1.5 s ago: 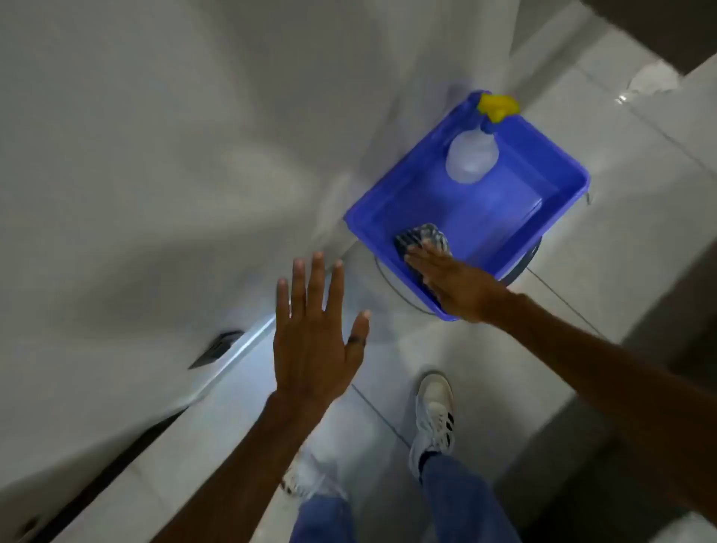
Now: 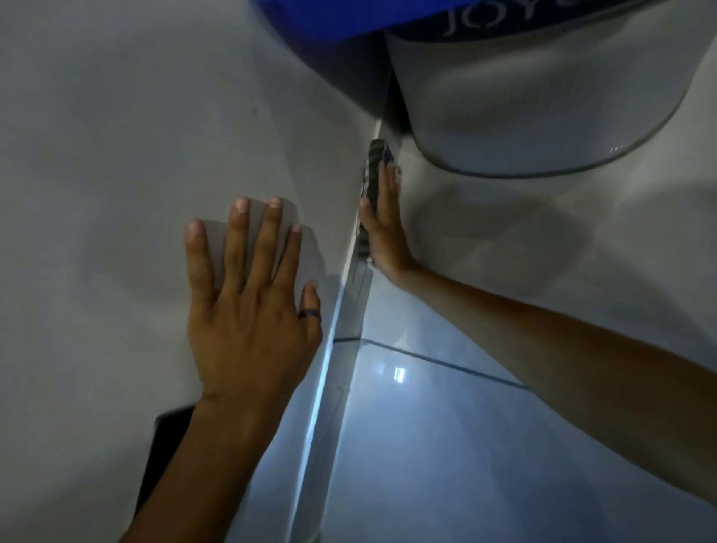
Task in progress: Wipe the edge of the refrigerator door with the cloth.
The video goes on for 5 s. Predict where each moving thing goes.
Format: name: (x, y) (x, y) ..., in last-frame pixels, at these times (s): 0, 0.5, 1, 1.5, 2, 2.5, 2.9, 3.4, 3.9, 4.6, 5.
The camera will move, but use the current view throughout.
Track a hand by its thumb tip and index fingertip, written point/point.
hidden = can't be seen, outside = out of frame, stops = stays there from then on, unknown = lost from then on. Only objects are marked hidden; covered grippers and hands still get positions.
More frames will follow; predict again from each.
black and white checkered cloth: (375, 188) (352, 276) (352, 265) (369, 179) (346, 303) (370, 191) (353, 291) outside (334, 350) (354, 260) (320, 415)
left hand: (314, 280)/(291, 211) (289, 278)/(276, 202) (300, 270)/(284, 197) (293, 271)/(281, 203) (287, 266)/(281, 201) (302, 296)/(280, 230) (234, 402)/(212, 329) (229, 436)/(209, 359) (253, 375)/(235, 303) (268, 331)/(253, 263) (284, 318)/(268, 246)
right hand: (361, 203)/(383, 172) (332, 295)/(363, 252) (331, 281)/(364, 235) (357, 197)/(373, 168) (320, 334)/(352, 282) (358, 202)/(379, 168) (342, 309)/(354, 262) outside/(303, 518) (307, 373)/(346, 329) (336, 270)/(363, 241) (289, 443)/(326, 377)

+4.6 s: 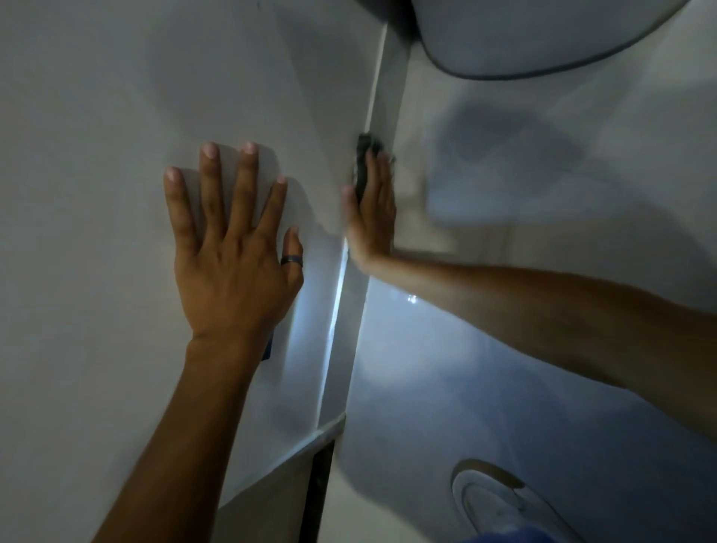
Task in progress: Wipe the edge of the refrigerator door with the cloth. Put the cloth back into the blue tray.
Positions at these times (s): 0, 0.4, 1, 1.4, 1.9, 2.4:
black and white checkered cloth: (365, 175) (341, 315) (377, 91) (362, 176) (447, 248) outside
left hand: (290, 225)/(271, 165) (303, 214)/(283, 148) (313, 208)/(282, 153) (338, 216)/(301, 155) (393, 204)/(323, 172) outside
right hand: (349, 184)/(374, 157) (316, 337)/(345, 284) (363, 110)/(382, 82) (352, 197)/(370, 162) (466, 267)/(445, 261) outside

